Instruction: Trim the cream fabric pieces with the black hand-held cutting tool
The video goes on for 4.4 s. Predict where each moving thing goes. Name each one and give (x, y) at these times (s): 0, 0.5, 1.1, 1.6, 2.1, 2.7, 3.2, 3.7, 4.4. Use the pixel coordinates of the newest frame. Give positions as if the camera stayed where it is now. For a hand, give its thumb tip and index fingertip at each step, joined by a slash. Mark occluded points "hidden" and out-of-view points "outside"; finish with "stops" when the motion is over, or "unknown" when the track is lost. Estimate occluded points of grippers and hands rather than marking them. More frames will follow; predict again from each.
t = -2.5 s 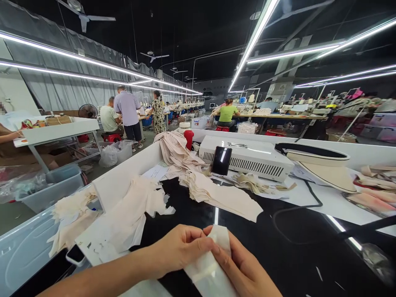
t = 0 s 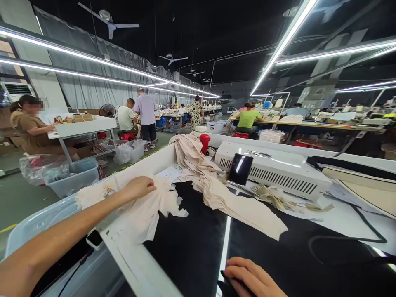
cream fabric piece: (145, 208) (149, 210) (207, 257) (217, 282) outside (209, 252) stops
left hand: (157, 190)/(153, 189) (164, 183)/(159, 189) (224, 227)/(206, 235) (231, 250)/(216, 256) (206, 281)/(200, 283) outside/(234, 287) (221, 293)/(237, 287) (221, 296)/outside outside

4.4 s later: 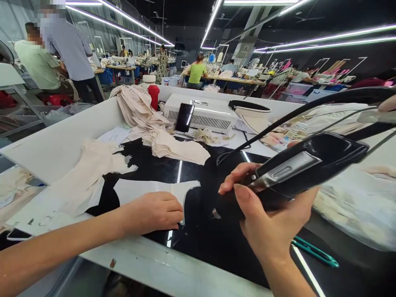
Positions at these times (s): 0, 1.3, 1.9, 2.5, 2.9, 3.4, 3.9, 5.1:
black hand-held cutting tool: (291, 177) (258, 187) (258, 185) (258, 186) (258, 186) (263, 184) (256, 183) (255, 189)
left hand: (179, 225)/(176, 222) (184, 217)/(184, 219) (182, 212)/(182, 218) (176, 222)/(183, 220) (177, 221)/(183, 219) (177, 220)/(182, 219) (177, 221)/(183, 219) (176, 218)/(182, 217)
right hand: (228, 178)/(271, 170) (213, 188)/(256, 159) (211, 189)/(254, 160) (211, 189)/(252, 160) (211, 188)/(249, 161) (216, 185)/(257, 159) (211, 186)/(250, 159) (208, 189)/(248, 163)

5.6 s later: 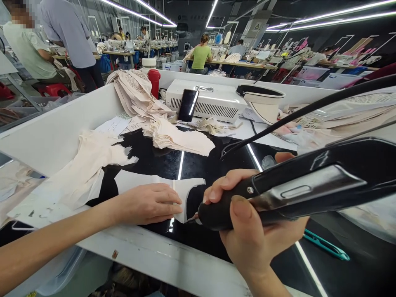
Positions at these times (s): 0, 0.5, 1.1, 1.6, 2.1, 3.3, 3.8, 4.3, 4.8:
cream fabric piece: (157, 182) (153, 191) (148, 196) stops
black hand-held cutting tool: (296, 189) (337, 163) (301, 163) (303, 160) (300, 159) (306, 171) (312, 171) (282, 156) (300, 157)
left hand: (174, 215)/(182, 214) (178, 228)/(182, 226) (197, 210)/(206, 204) (192, 208)/(199, 202) (193, 208)/(198, 202) (186, 206)/(194, 204) (181, 204)/(187, 203) stops
right hand: (228, 188)/(280, 156) (257, 159)/(306, 158) (243, 162)/(289, 157) (243, 160)/(289, 153) (242, 160)/(287, 153) (241, 169)/(291, 167) (242, 170)/(293, 167) (228, 159)/(265, 155) (237, 157)/(275, 155)

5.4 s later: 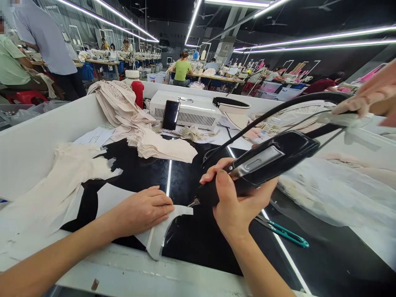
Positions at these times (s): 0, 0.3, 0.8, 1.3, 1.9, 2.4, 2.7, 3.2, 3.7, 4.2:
cream fabric piece: (135, 206) (135, 206) (134, 207) (134, 207) (134, 207) (140, 205) (140, 203) (141, 200) stops
black hand-held cutting tool: (261, 165) (253, 166) (252, 166) (255, 172) (259, 173) (249, 178) (250, 179) (259, 193) (260, 195) (263, 174)
left hand: (169, 215)/(174, 212) (169, 214)/(175, 211) (170, 213)/(174, 211) (170, 213)/(174, 211) (169, 214)/(174, 211) (164, 208)/(175, 206) (156, 209)/(165, 211) (154, 206)/(166, 210) (169, 245)/(177, 212) (174, 257)/(180, 215)
right hand: (215, 167)/(246, 166) (210, 168)/(241, 165) (212, 167)/(242, 164) (210, 173)/(241, 166) (213, 173)/(247, 165) (213, 174)/(238, 173) (212, 176)/(237, 178) (208, 187)/(244, 188) (207, 190)/(243, 186) (212, 175)/(247, 173)

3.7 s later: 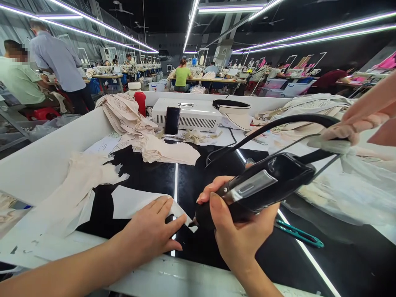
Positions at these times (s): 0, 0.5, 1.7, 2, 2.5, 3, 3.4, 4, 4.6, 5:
black hand-held cutting tool: (255, 190) (256, 170) (229, 157) (222, 157) (216, 154) (221, 152) (259, 161) (268, 188) (258, 186) (253, 188)
left hand: (177, 249)/(183, 215) (182, 261)/(186, 217) (183, 263)/(186, 219) (184, 262)/(187, 219) (184, 263)/(185, 220) (183, 262)/(185, 219) (191, 240)/(189, 207) (162, 207)/(170, 210) (160, 210)/(165, 210) (157, 213)/(155, 219)
right hand: (207, 189)/(239, 183) (211, 174)/(242, 171) (195, 163)/(220, 157) (190, 162)/(213, 159) (187, 157)/(211, 152) (192, 155)/(216, 151) (216, 163)/(245, 160) (214, 190)/(246, 183) (210, 188)/(241, 175) (207, 192)/(239, 178)

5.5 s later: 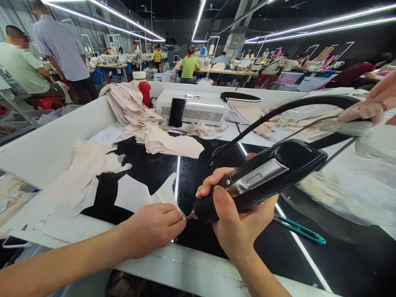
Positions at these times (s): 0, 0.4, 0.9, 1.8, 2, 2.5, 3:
black hand-held cutting tool: (261, 179) (263, 178) (263, 167) (243, 157) (239, 158) (246, 169) (247, 165)
left hand: (180, 224)/(184, 226) (174, 220)/(183, 220) (175, 222)/(184, 220) (174, 224)/(184, 219) (175, 225)/(185, 220) (172, 234)/(178, 219) (171, 234)/(179, 221)
right hand: (213, 182)/(246, 172) (216, 182)/(247, 167) (213, 170)/(244, 160) (201, 161)/(231, 151) (200, 162)/(229, 152) (202, 175)/(238, 150) (202, 169)/(238, 147)

